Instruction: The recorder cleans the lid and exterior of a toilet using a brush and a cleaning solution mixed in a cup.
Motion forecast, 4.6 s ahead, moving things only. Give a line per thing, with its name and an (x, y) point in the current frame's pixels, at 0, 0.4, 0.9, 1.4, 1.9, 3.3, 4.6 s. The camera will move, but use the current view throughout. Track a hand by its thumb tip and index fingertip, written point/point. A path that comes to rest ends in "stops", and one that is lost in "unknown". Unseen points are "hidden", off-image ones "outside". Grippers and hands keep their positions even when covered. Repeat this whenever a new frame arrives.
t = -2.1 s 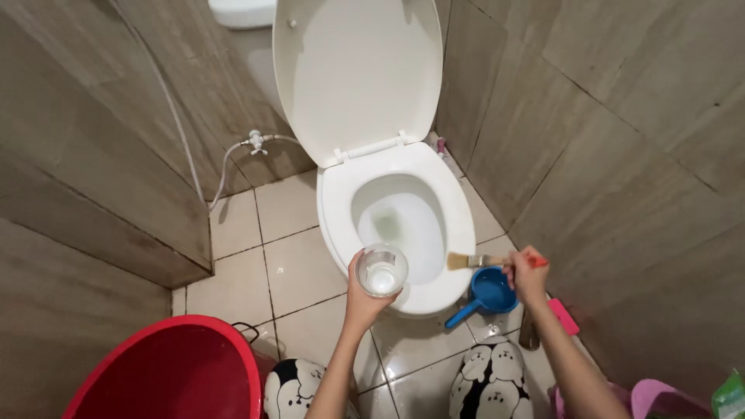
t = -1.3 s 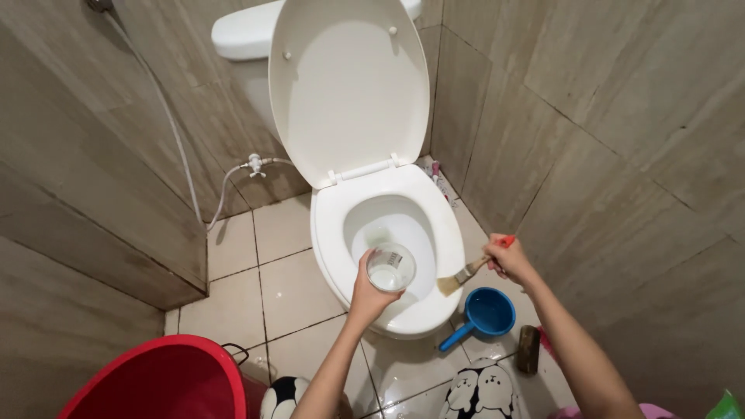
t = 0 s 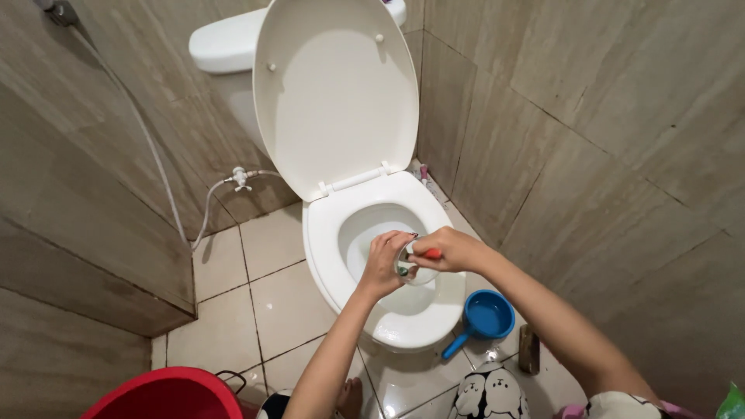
clear plastic cup: (414, 264) (416, 248) (397, 249) (395, 249) (393, 249) (399, 250) (395, 240)
red-tipped wooden paintbrush: (421, 257) (464, 232) (483, 214) (484, 232) (465, 239) (488, 259) (476, 210)
left hand: (415, 268)/(411, 237) (414, 263)/(408, 226) (403, 272)/(383, 231) (402, 271)/(380, 230) (402, 271)/(378, 230) (410, 273)/(386, 232) (408, 261)/(382, 224)
right hand: (415, 267)/(418, 263) (479, 218)/(481, 229) (495, 199)/(500, 208) (492, 206)/(502, 213) (471, 217)/(480, 220) (504, 244)/(512, 252) (485, 194)/(492, 203)

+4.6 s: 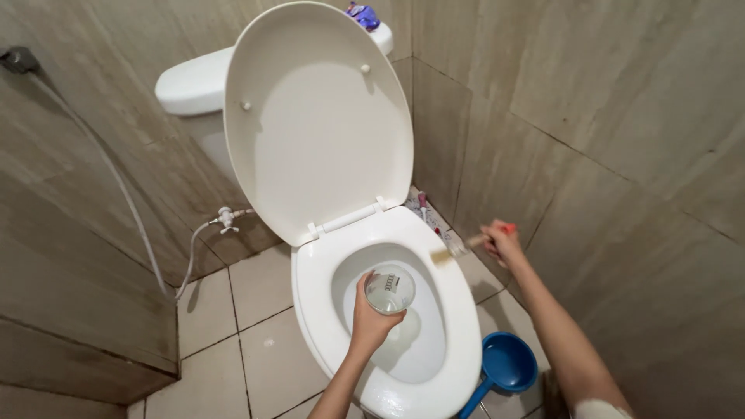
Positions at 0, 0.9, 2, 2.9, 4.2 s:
clear plastic cup: (389, 289) (402, 301) (344, 350) (380, 330) (399, 297)
red-tipped wooden paintbrush: (474, 242) (449, 293) (437, 390) (396, 333) (478, 227)
left hand: (404, 313)/(373, 271) (414, 323)/(384, 281) (369, 364)/(318, 337) (393, 348)/(361, 304) (410, 324)/(379, 279)
right hand: (482, 225)/(490, 235) (439, 277)/(443, 277) (454, 368)/(459, 380) (390, 336)/(397, 336) (483, 214)/(489, 224)

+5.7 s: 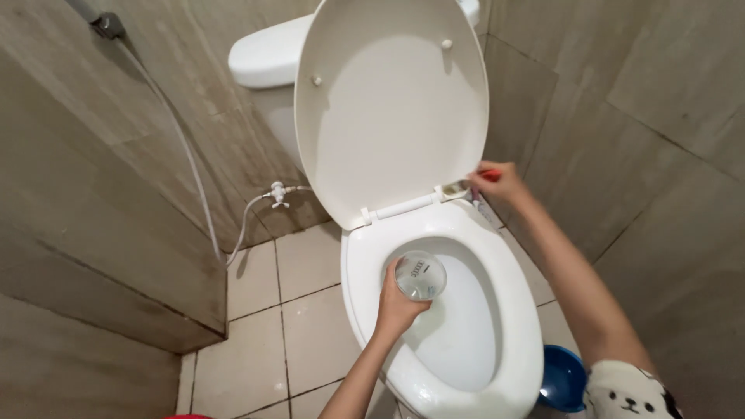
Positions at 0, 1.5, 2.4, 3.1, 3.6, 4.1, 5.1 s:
clear plastic cup: (420, 276) (394, 239) (375, 221) (322, 237) (322, 249) (324, 262) (328, 326)
red-tipped wooden paintbrush: (471, 182) (422, 246) (399, 211) (380, 213) (346, 218) (407, 222) (393, 277)
left hand: (430, 302)/(403, 257) (398, 254)/(377, 218) (383, 239)/(355, 206) (339, 248)/(297, 230) (340, 261)/(296, 244) (343, 274)/(299, 255) (348, 347)/(299, 318)
right hand: (469, 176)/(470, 182) (422, 253)/(430, 253) (404, 197)/(407, 206) (383, 205)/(385, 209) (340, 214)/(346, 214) (410, 208)/(415, 218) (393, 258)/(403, 269)

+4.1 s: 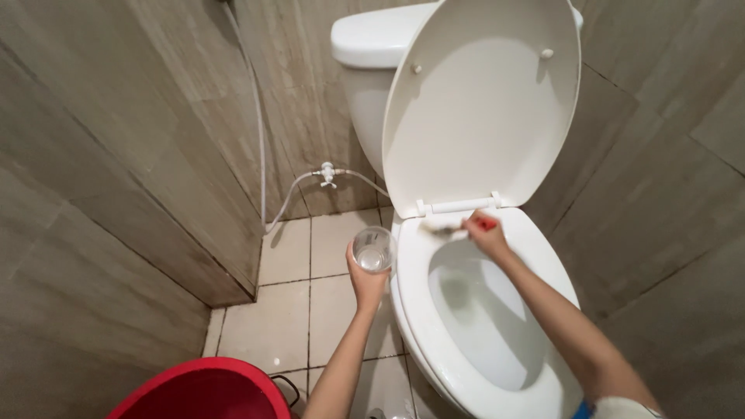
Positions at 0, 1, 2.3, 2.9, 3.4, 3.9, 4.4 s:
clear plastic cup: (374, 250) (373, 307) outside outside outside stops
red-tipped wooden paintbrush: (460, 226) (449, 272) outside outside outside stops
left hand: (391, 264)/(353, 239) (389, 332)/(349, 295) outside outside outside outside outside
right hand: (466, 213)/(469, 223) (453, 254)/(461, 267) outside outside outside outside outside

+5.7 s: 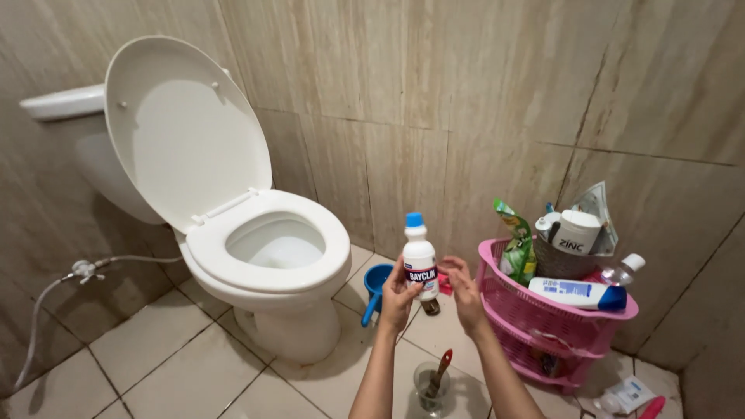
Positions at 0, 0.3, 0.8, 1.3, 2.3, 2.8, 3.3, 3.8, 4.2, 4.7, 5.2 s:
red-tipped wooden paintbrush: (439, 374) (439, 374) (439, 374) (439, 374) (439, 374) (433, 375) (454, 359) (463, 362) (468, 364) stops
white Bayclin bleach bottle: (420, 267) (429, 285) (424, 304) (422, 323) (415, 343) (398, 357) (395, 353) (401, 348) stops
blue bottle cap: (414, 220) (429, 241) (434, 266) (427, 286) (436, 318) (457, 335) (476, 351) (489, 354) (495, 357) stops
left hand: (421, 285)/(406, 254) (434, 309)/(422, 268) (407, 301)/(397, 280) (429, 336)/(430, 310) (422, 370)/(414, 342) (397, 385)/(397, 357) (391, 384)/(394, 354) (392, 377)/(399, 351) (395, 378)/(404, 352) (392, 375)/(404, 350) (395, 367)/(404, 350)
right hand: (453, 272)/(438, 268) (433, 242)/(436, 229) (419, 267)/(435, 269) (418, 289)/(428, 291) (433, 337)/(427, 322) (435, 361)/(440, 358) (467, 353)/(466, 356) (479, 356)/(478, 359) (485, 358)/(482, 361) stops

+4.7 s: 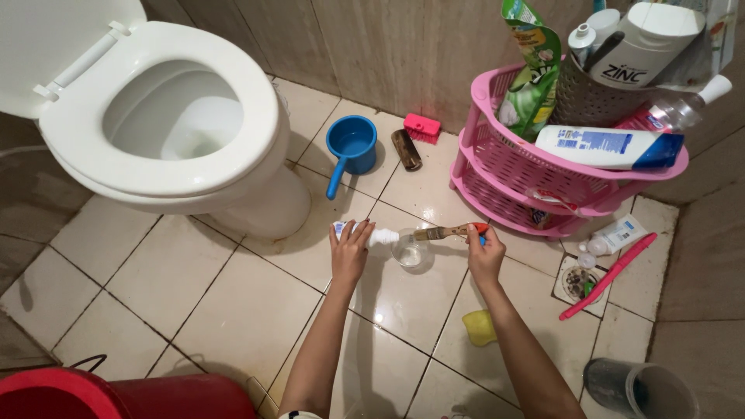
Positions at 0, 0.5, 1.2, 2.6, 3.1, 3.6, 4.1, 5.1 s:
red-tipped wooden paintbrush: (449, 232) (450, 231) (450, 232) (450, 231) (423, 247) (418, 259) stops
white Bayclin bleach bottle: (364, 234) (365, 234) (365, 233) (366, 237) (371, 236) (400, 128) (437, 90) (444, 147)
blue bottle cap: (482, 240) (484, 240) (484, 240) (482, 240) (440, 241) (474, 140) (499, 101) (465, 37)
left hand: (360, 248)/(372, 222) (363, 241)/(372, 222) (363, 240)/(373, 221) (363, 243)/(373, 225) (382, 250)/(369, 220) (387, 131)/(387, 101) (390, 94)/(439, 62) (410, 149)/(446, 134)
right hand: (471, 225)/(468, 228) (472, 225)/(470, 227) (472, 225)/(470, 229) (471, 225)/(469, 228) (426, 233)/(430, 235) (472, 137)/(468, 120) (506, 95)/(523, 76) (484, 32)/(463, 2)

